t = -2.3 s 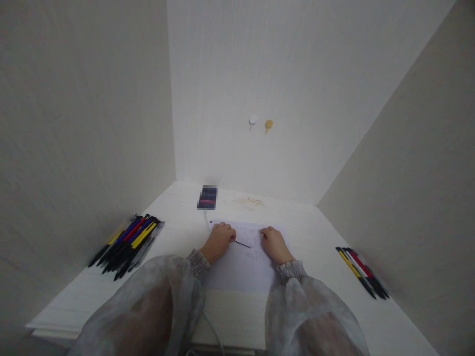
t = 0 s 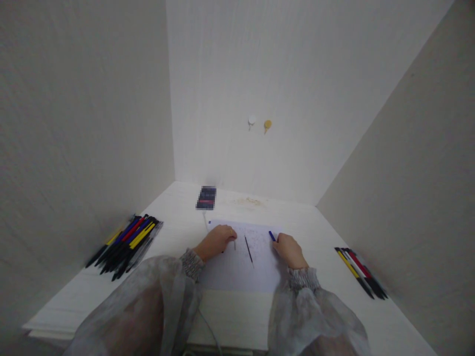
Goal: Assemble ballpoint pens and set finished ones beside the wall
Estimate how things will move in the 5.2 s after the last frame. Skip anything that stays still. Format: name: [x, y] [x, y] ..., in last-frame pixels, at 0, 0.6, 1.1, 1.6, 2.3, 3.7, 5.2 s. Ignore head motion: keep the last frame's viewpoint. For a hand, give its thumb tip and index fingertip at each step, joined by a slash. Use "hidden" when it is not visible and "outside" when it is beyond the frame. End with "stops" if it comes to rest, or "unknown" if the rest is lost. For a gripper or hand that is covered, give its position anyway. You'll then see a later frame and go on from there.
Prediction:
blue pen barrel: [273, 238] [281, 251] stops
thin ink refill: [249, 249] [249, 249] [249, 249] [247, 248] [249, 248] [239, 243] [238, 244]
black pen tip section: [223, 250] [222, 244] [222, 244] hidden hidden [223, 249] [228, 219]
small metal spring: [235, 246] [235, 246] [235, 246] [235, 246] [235, 245] [235, 222] hidden
left hand: [235, 238]/[236, 240] [220, 225]/[219, 227] [224, 227]/[220, 231] [243, 243]/[230, 245] [235, 244]/[233, 245] [237, 223]/[240, 225] [228, 213]/[231, 221]
right hand: [276, 243]/[278, 245] [282, 232]/[282, 235] [256, 239]/[255, 244] [248, 249]/[250, 252] [254, 254]/[253, 254] [239, 244]/[236, 244] [237, 247]/[237, 250]

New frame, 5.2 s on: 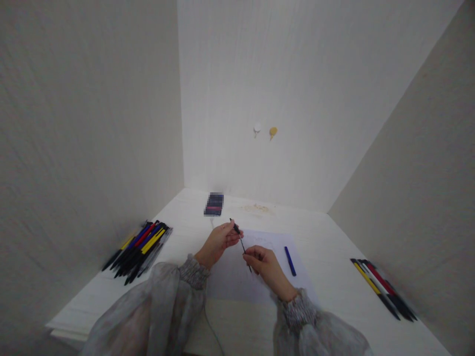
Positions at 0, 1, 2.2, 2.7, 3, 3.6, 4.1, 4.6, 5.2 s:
blue pen barrel: [290, 261] [290, 261] [290, 261] [290, 261] [290, 261] [289, 260] [288, 259] [259, 250] [254, 255]
thin ink refill: [245, 252] hidden [248, 234] [245, 235] [245, 237] [242, 233] [234, 229] stops
black pen tip section: [235, 226] hidden [241, 242] [240, 245] [241, 244] [239, 250] [234, 244] [232, 238] [233, 239]
left hand: [235, 221]/[238, 228] [254, 261]/[254, 255] [250, 243]/[250, 240] [254, 245]/[251, 248] [255, 246]/[251, 251] [252, 243]/[250, 248] [245, 239]/[241, 240] [247, 236]/[247, 241] [249, 240]/[248, 242]
right hand: [244, 255]/[245, 258] [253, 250]/[258, 237] [275, 255]/[273, 256] [256, 249]/[255, 252] [255, 250]/[255, 253] [257, 249]/[255, 244] [290, 256]/[291, 257] [261, 250]/[260, 252] [253, 255]/[251, 256]

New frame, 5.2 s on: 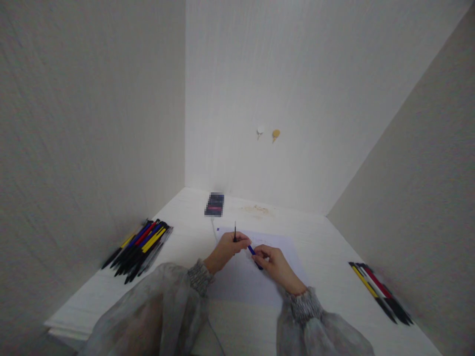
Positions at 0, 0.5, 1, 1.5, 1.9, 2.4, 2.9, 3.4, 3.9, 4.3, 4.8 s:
blue pen barrel: [255, 256] [255, 253] [269, 238] [261, 243] [254, 247] [253, 251] [255, 254] [258, 247] stops
thin ink refill: [235, 231] [236, 229] [247, 234] [246, 241] hidden hidden hidden hidden hidden hidden hidden
black pen tip section: [235, 239] [236, 237] [239, 239] [239, 240] [240, 245] [241, 247] [244, 249] [242, 244] [240, 244] [242, 245] [244, 243]
left hand: [250, 241]/[249, 243] [248, 236]/[248, 233] [243, 239]/[241, 239] [242, 243]/[243, 242] [241, 250]/[246, 238] [241, 252]/[248, 243] [248, 253]/[252, 246] [244, 248]/[249, 240] [245, 249]/[249, 241] [247, 250]/[248, 248] [247, 245]/[248, 245]
right hand: [254, 256]/[252, 257] [255, 253]/[254, 253] [270, 239]/[266, 235] [263, 246]/[259, 242] [259, 250]/[254, 246] [258, 252]/[252, 253] [259, 248]/[255, 250] [263, 247]/[260, 249] [261, 250]/[263, 251] [261, 250]/[261, 247] [262, 246]/[261, 246]

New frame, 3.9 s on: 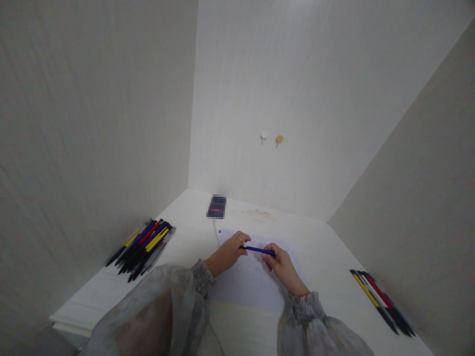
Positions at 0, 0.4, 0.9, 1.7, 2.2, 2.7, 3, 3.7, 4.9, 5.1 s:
right hand: [263, 254]/[264, 255] [263, 253]/[263, 250] [263, 250]/[262, 249] [269, 247]/[265, 247] [272, 245]/[272, 240] [268, 244]/[271, 253] [267, 247]/[268, 247] [269, 246]/[267, 250] [266, 248]/[265, 257] [265, 252]/[264, 244]

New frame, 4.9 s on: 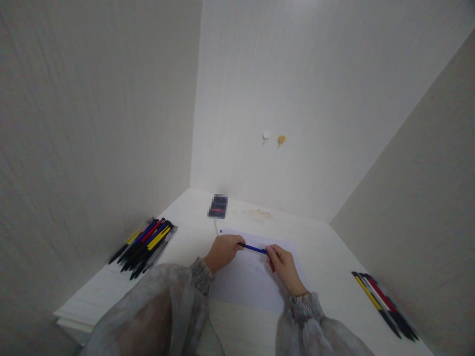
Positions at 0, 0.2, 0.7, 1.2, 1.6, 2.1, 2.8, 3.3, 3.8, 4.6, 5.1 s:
blue pen barrel: [260, 250] [260, 248] [260, 251] [264, 245] [255, 250] [266, 240] [305, 260] [305, 259] [301, 257] [271, 248] [267, 256]
black pen tip section: [242, 244] [242, 243] [241, 244] [247, 233] [242, 237] [250, 237] [290, 269] [290, 267] [284, 259] [250, 250] [249, 253]
left hand: [242, 247]/[246, 244] [242, 246]/[246, 244] [242, 246]/[245, 244] [245, 240]/[239, 221] [240, 229]/[237, 236] [246, 235]/[248, 235] [236, 247]/[234, 243] [236, 249]/[235, 244] [242, 262]/[236, 244] [243, 259]/[236, 245] [244, 258]/[236, 244]
right hand: [267, 248]/[266, 257] [265, 252]/[265, 245] [263, 254]/[260, 252] [267, 249]/[264, 247] [256, 255]/[254, 254] [274, 242]/[272, 238] [321, 246]/[315, 245] [322, 246]/[316, 246] [319, 241]/[318, 256] [257, 246]/[260, 248] [249, 251]/[250, 254]

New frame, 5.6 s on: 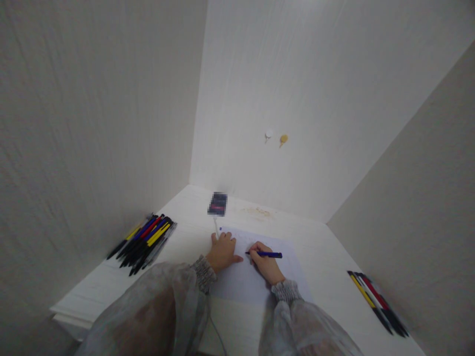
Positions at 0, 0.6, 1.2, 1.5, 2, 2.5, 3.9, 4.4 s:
blue pen barrel: [267, 254] [277, 251] [295, 241] [297, 244] [283, 248] [301, 250] [372, 293] [372, 304]
black pen tip section: [250, 253] [256, 246] [278, 251] [278, 253] [280, 263] [306, 269] hidden hidden
right hand: [251, 251]/[252, 255] [260, 243]/[259, 250] [314, 237]/[293, 240] [314, 238]/[300, 250] [281, 240]/[281, 241] [298, 251]/[298, 252] [371, 295]/[371, 296] [285, 235]/[284, 236]

